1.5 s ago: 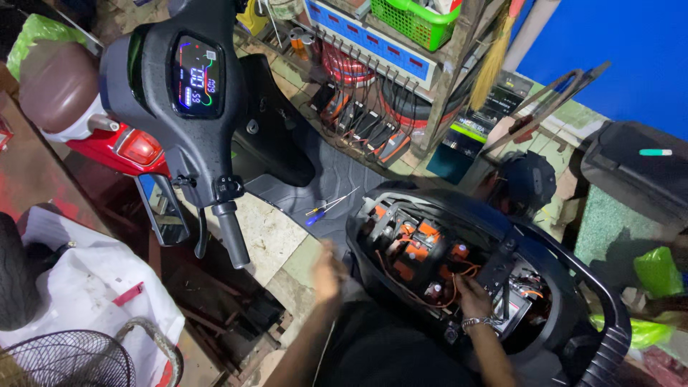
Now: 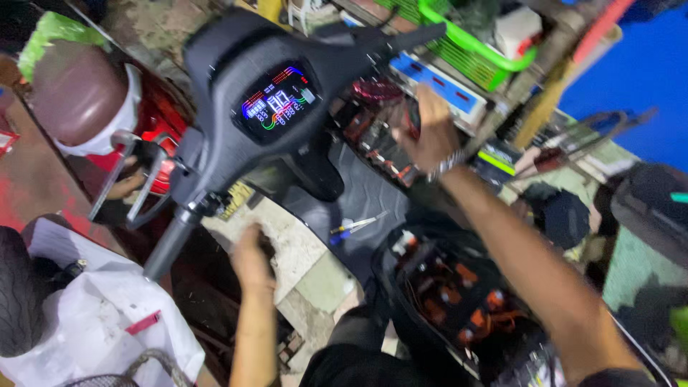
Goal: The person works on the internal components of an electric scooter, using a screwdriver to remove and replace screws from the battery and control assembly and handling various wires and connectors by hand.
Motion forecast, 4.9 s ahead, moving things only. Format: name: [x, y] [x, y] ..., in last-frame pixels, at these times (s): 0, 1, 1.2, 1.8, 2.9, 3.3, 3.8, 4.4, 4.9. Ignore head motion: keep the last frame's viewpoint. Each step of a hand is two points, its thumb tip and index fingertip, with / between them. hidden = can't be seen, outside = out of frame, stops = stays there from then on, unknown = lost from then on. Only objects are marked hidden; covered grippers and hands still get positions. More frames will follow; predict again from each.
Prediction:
black scooter handlebar with display: [271, 108] [253, 97] [260, 100] [261, 103] [262, 105] [261, 104] [250, 89] stops
left hand: [250, 225]/[259, 229] [325, 214]/[329, 224] [326, 215]/[331, 222] [335, 221]/[339, 228] [341, 225]/[344, 229] [347, 226]/[349, 230] [351, 240]/[352, 242] outside outside
right hand: [393, 132]/[417, 88] [382, 65]/outside [395, 61]/[382, 13] [400, 64]/[397, 17] [403, 57]/[393, 29] [396, 57]/[395, 21] [412, 233]/[421, 225] outside/[423, 386] outside

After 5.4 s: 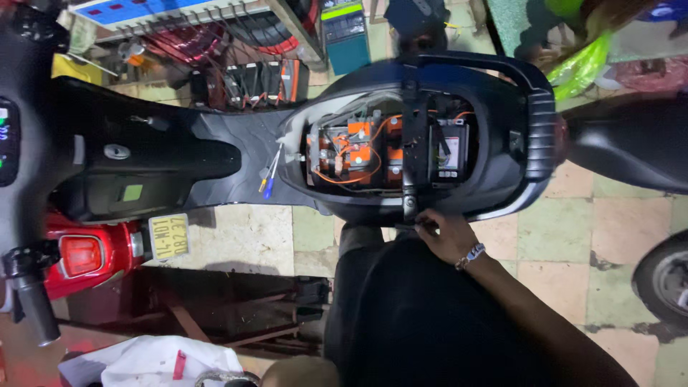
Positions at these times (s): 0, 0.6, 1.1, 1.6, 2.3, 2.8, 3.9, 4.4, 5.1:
orange cable with gray sleeved end: [380, 131] [380, 131] [387, 120] [390, 118] [394, 122] [393, 118] [403, 117] stops
long orange battery cable: [342, 182] [342, 182] [352, 174] [361, 168] [358, 165] [359, 165] [375, 153] [374, 158] [373, 162]
left hand: [367, 319]/[366, 324] [303, 174]/[309, 189] [360, 126]/[360, 134] [370, 131]/[373, 133] [373, 138]/[373, 134] [375, 133]/[374, 130] [382, 133]/[382, 125] [376, 136]/[377, 136] [360, 140]/[370, 138]
right hand: [418, 229]/[420, 222] [379, 179]/[381, 175] [380, 139]/[377, 140] [376, 144]/[377, 139] [381, 144]/[377, 145] [383, 137]/[384, 134] [390, 127]/[390, 132] stops

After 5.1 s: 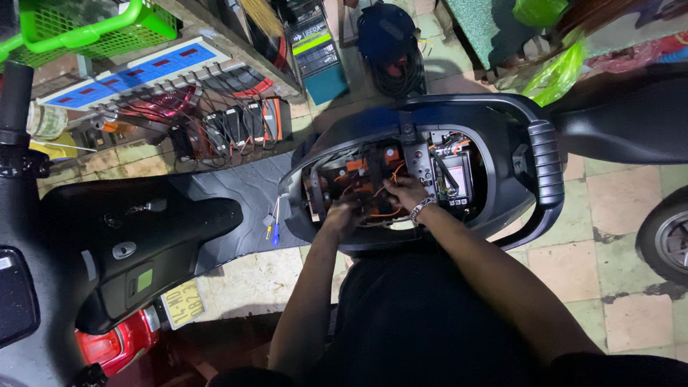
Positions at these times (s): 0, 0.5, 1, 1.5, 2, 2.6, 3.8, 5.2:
orange cable with gray sleeved end: [396, 174] [395, 173] [395, 173] [395, 174] [395, 174] [392, 173] [389, 159] [389, 159]
left hand: [357, 199]/[365, 192] [366, 198]/[366, 196] [365, 200]/[368, 191] [365, 200]/[368, 193] [368, 196]/[370, 192] [372, 188]/[370, 185] [350, 186]/[351, 185] [363, 194]/[358, 197]
right hand: [384, 181]/[385, 188] [384, 181]/[386, 189] [384, 180]/[385, 188] [384, 180]/[386, 188] [385, 179]/[386, 186] [382, 179]/[384, 186] [372, 199]/[367, 197] [369, 209]/[369, 208]

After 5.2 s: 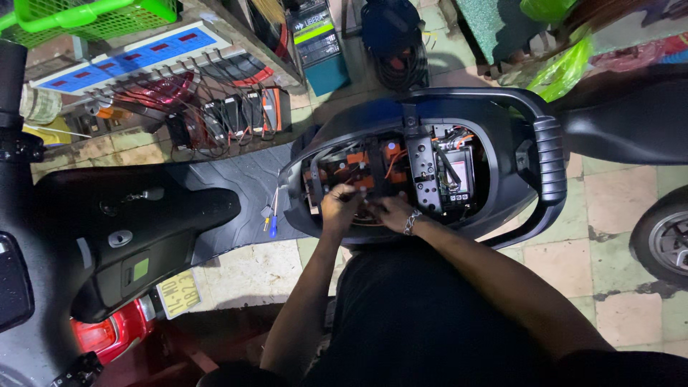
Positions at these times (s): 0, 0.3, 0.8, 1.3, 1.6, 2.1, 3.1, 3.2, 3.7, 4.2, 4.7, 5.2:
long orange battery cable: [363, 221] [361, 217] [362, 213] [358, 210] [350, 209] [324, 169] [347, 154] stops
left hand: [363, 192]/[358, 195] [359, 202]/[358, 198] [352, 210]/[355, 210] [358, 217]/[360, 210] [354, 214]/[354, 208] [299, 186]/[302, 184] [358, 181]/[358, 173] [367, 197]/[365, 189] [412, 278]/[406, 270] [432, 261]/[430, 251] [416, 253]/[411, 241] [417, 229]/[409, 230]
right hand: [369, 207]/[368, 206] [368, 207]/[367, 204] [369, 210]/[366, 202] [368, 213]/[366, 206] [368, 215]/[365, 209] [380, 211]/[380, 205] [483, 205]/[481, 193] [524, 203]/[527, 194] [471, 282]/[467, 268] [473, 287]/[468, 275] [483, 249]/[478, 240] [495, 261]/[487, 246]

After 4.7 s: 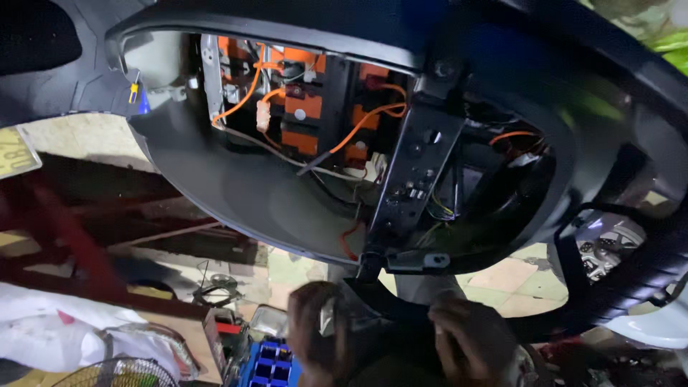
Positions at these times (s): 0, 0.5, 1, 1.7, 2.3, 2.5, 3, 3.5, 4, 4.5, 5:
white wire bundle with yellow, green and blue ends: hidden hidden [357, 234] [372, 231] [394, 228] [392, 232] [390, 258] [317, 177] [317, 211] [303, 258] outside
left hand: [338, 308]/[334, 289] [357, 241]/[346, 234] [331, 204]/[326, 205] [314, 180]/[324, 178] [358, 232]/[358, 221] [364, 236]/[369, 215] [365, 238]/[370, 225] [325, 182]/[322, 173] [333, 210]/[321, 197] [335, 242]/[315, 224] outside
right hand: [439, 327]/[437, 315] [448, 337]/[445, 313] [444, 324]/[445, 301] [450, 302]/[445, 286] [452, 285]/[454, 275] [455, 281]/[455, 273] [466, 272]/[466, 266] [478, 263]/[478, 258] [395, 319]/[390, 308] [397, 329]/[386, 315] outside

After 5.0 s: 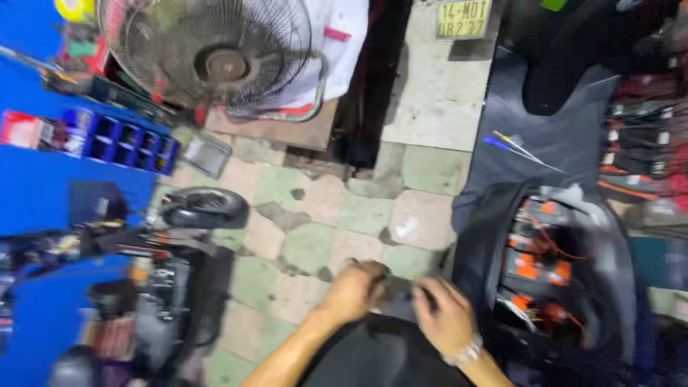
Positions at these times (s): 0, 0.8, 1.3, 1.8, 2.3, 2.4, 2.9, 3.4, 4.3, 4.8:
left hand: [376, 292]/[377, 277] [185, 288]/[181, 285] [255, 361]/[253, 354] outside outside outside outside outside outside [225, 365]/[236, 362]
right hand: [407, 291]/[407, 284] [224, 256]/[220, 255] [266, 344]/[266, 347] [143, 378]/[139, 383] outside outside outside outside outside [262, 367]/[279, 357]

